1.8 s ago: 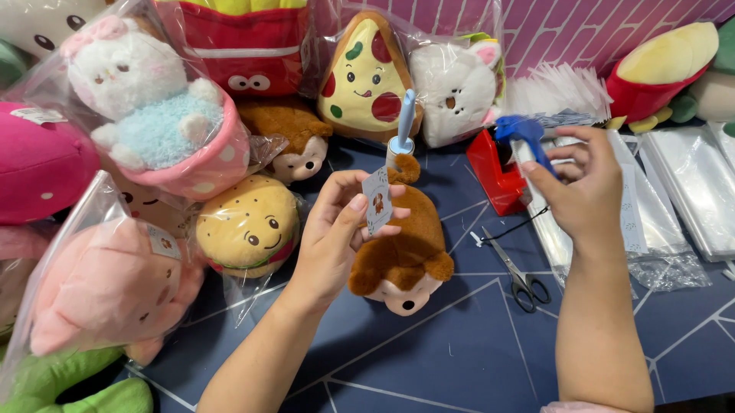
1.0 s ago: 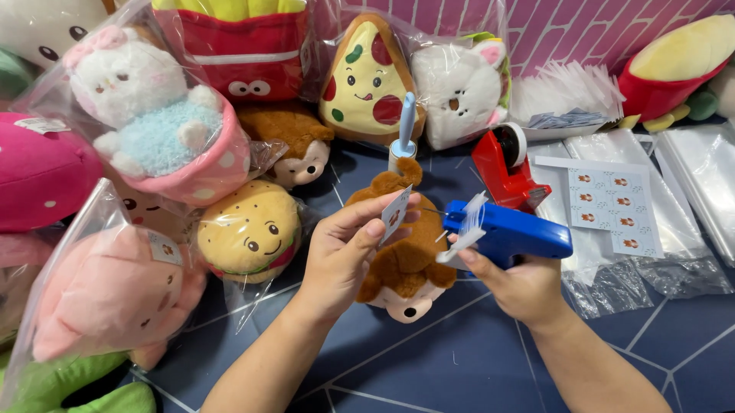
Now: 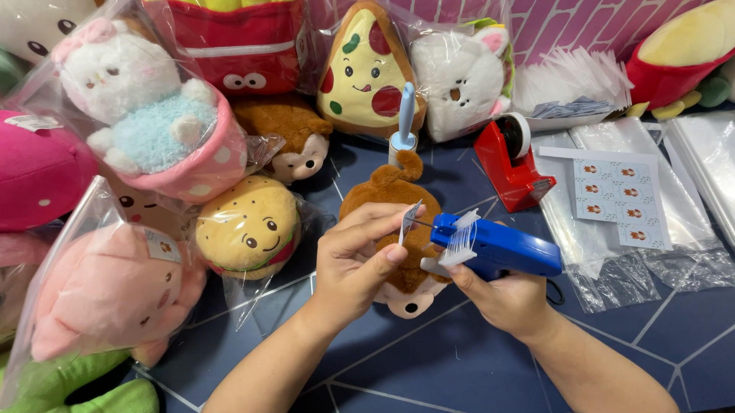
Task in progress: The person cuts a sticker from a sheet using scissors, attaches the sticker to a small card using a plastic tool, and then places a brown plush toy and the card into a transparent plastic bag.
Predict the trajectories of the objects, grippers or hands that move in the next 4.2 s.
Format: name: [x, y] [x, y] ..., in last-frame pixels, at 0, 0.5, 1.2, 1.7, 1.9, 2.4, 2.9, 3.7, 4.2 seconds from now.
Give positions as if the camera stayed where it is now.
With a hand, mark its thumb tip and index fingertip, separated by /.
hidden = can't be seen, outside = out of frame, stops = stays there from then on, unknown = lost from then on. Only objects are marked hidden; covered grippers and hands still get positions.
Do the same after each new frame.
blue tagging gun: [498, 248] [503, 265] [496, 269] [570, 211] [599, 204] [555, 237] [494, 267] [490, 268] [496, 266]
small printed tag card: [409, 223] [407, 246] [424, 251] [502, 177] [530, 160] [501, 197] [456, 248] [451, 249] hidden
left hand: [406, 245]/[409, 208] [414, 271]/[407, 232] [426, 279]/[427, 245] [409, 226]/[417, 212] [431, 260]/[435, 256] [426, 229]/[417, 242] [426, 227]/[425, 234] [435, 240]/[432, 238] [437, 247]/[421, 249]
right hand: [448, 257]/[455, 246] [451, 282]/[463, 258] [445, 285]/[437, 267] [516, 225]/[514, 198] [548, 220]/[527, 201] [516, 240]/[505, 223] [460, 271]/[452, 272] [456, 274]/[451, 271] [466, 268]/[457, 263]

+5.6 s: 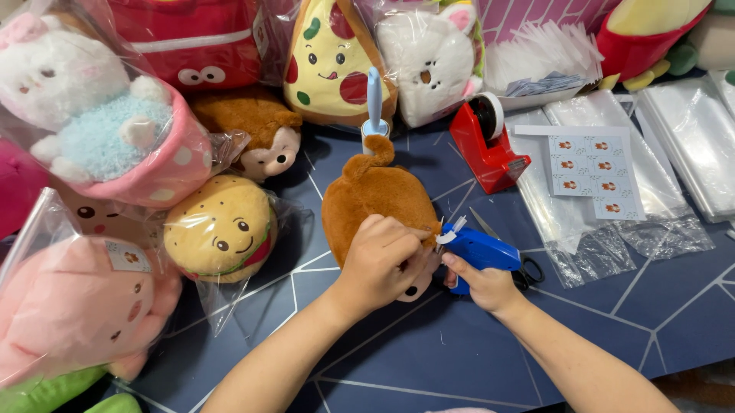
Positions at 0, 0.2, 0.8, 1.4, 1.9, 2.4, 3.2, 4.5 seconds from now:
blue tagging gun: [480, 251] [480, 252] [477, 259] [473, 251] [498, 272] [528, 287] [489, 188] [436, 169]
small printed tag card: hidden hidden hidden hidden [449, 247] [463, 266] hidden [442, 260]
left hand: [428, 242]/[407, 267] [429, 241]/[418, 239] [421, 239]/[416, 233] [410, 230]/[406, 229] [413, 237]/[417, 234] [428, 247]/[432, 254] [385, 262]/[387, 254] [330, 267]/[329, 268]
right hand: [443, 255]/[447, 279] [441, 257]/[447, 283] [442, 261]/[442, 285] [434, 261]/[428, 259] [464, 280]/[457, 277] [500, 300]/[493, 299] [491, 212]/[497, 166] [458, 217]/[453, 201]

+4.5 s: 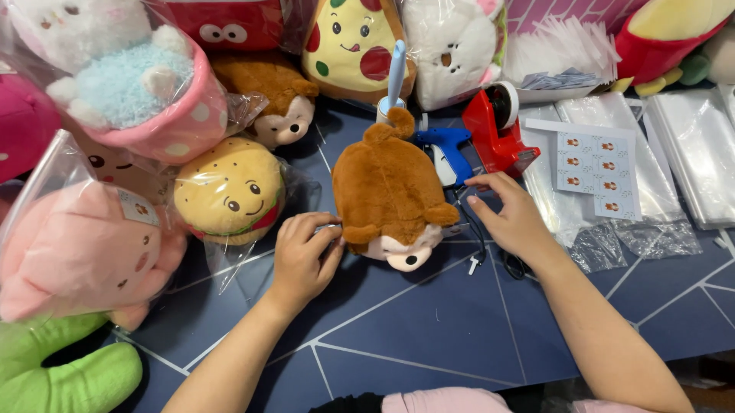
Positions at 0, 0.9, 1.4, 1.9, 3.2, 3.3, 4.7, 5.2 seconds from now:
light blue sticker sheet: [597, 168] [597, 168] [603, 163] [612, 137] [622, 137] stops
left hand: [341, 236]/[340, 238] [338, 243]/[339, 238] [323, 230]/[323, 220] [330, 235]/[328, 224] [334, 235]/[332, 229] [335, 235]/[332, 229] [338, 238]/[335, 230] [338, 240]/[335, 232]
right hand: [468, 199]/[465, 183] [501, 226]/[495, 210] [609, 188]/[618, 172] [618, 152]/[626, 142] [622, 276]/[617, 268] [620, 270]/[619, 250] [642, 227]/[653, 220] [640, 225]/[648, 216]

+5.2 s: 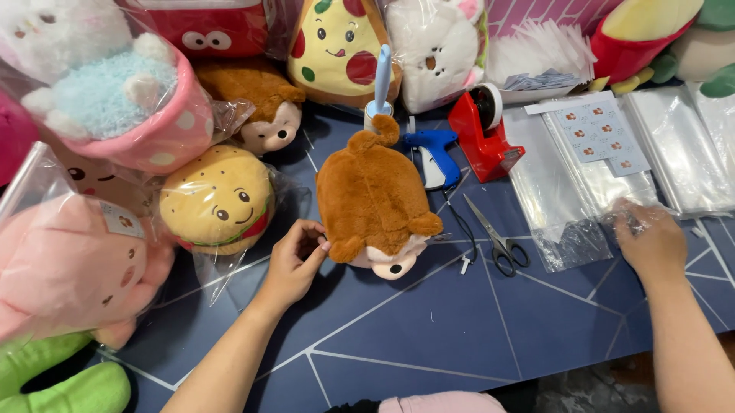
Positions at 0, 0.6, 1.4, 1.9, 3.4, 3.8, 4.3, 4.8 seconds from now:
right hand: [620, 217]/[627, 208] [632, 250]/[633, 263] [575, 270]/[577, 248] [579, 264]/[571, 242] [556, 235]/[544, 215] [543, 236]/[535, 215] [565, 222]/[563, 221] [564, 222]/[565, 217]

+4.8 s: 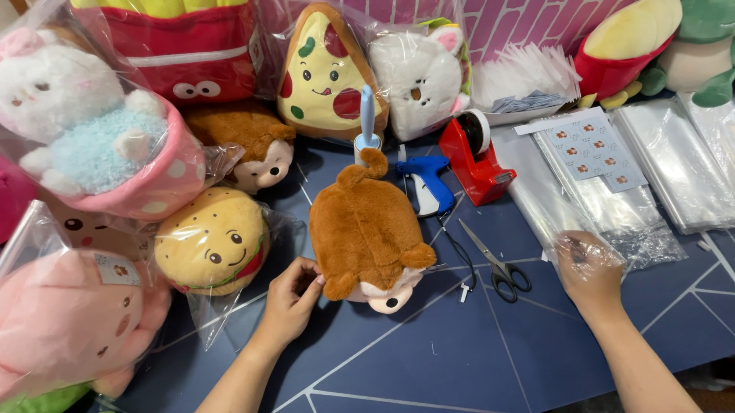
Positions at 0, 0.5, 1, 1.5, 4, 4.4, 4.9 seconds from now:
transparent plastic bag: [554, 197] [554, 205] [560, 205] [549, 206] hidden [514, 277] [352, 316]
left hand: [324, 276]/[322, 281] [325, 277]/[322, 280] [325, 276]/[322, 280] [325, 276]/[323, 280] [326, 275]/[323, 275] [325, 289]/[305, 266] [283, 310]/[298, 287]
right hand: [562, 244]/[562, 238] [573, 250]/[568, 247] [598, 257]/[593, 247] [574, 259]/[577, 239] unknown

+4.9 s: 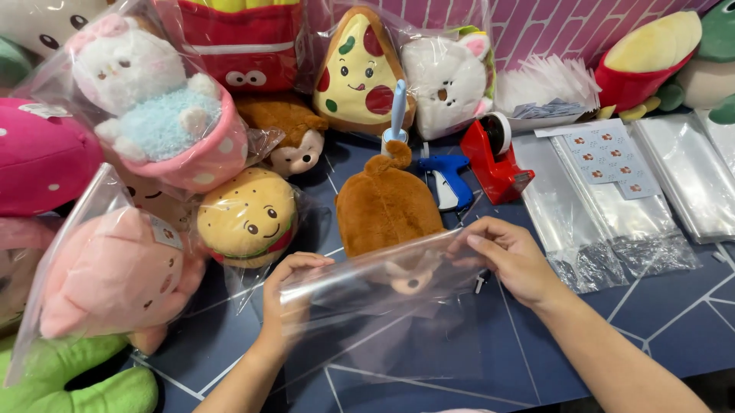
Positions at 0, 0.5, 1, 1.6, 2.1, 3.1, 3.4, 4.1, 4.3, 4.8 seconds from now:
transparent plastic bag: [373, 296] [358, 296] [357, 296] [359, 298] [355, 297] [410, 302] [411, 318] [410, 333] stops
lint roller with light blue handle: [396, 126] [396, 126] [406, 120] [485, 102] [467, 112] [464, 119] stops
left hand: [312, 282]/[323, 266] [303, 276]/[309, 265] [305, 277]/[310, 273] [305, 273]/[310, 271] [304, 274]/[313, 264] [325, 279]/[350, 266] [326, 266]/[333, 271] [345, 273]/[343, 277] [348, 274]/[347, 281] [351, 276]/[354, 276]
right hand: [470, 239]/[457, 242] [436, 120]/[434, 104] [423, 94]/[424, 94] [508, 76]/[512, 75] [475, 93]/[477, 84] [476, 240]/[472, 242] [474, 263]/[469, 256] [471, 260]/[470, 264] [470, 255]/[472, 272] [465, 264]/[471, 281]

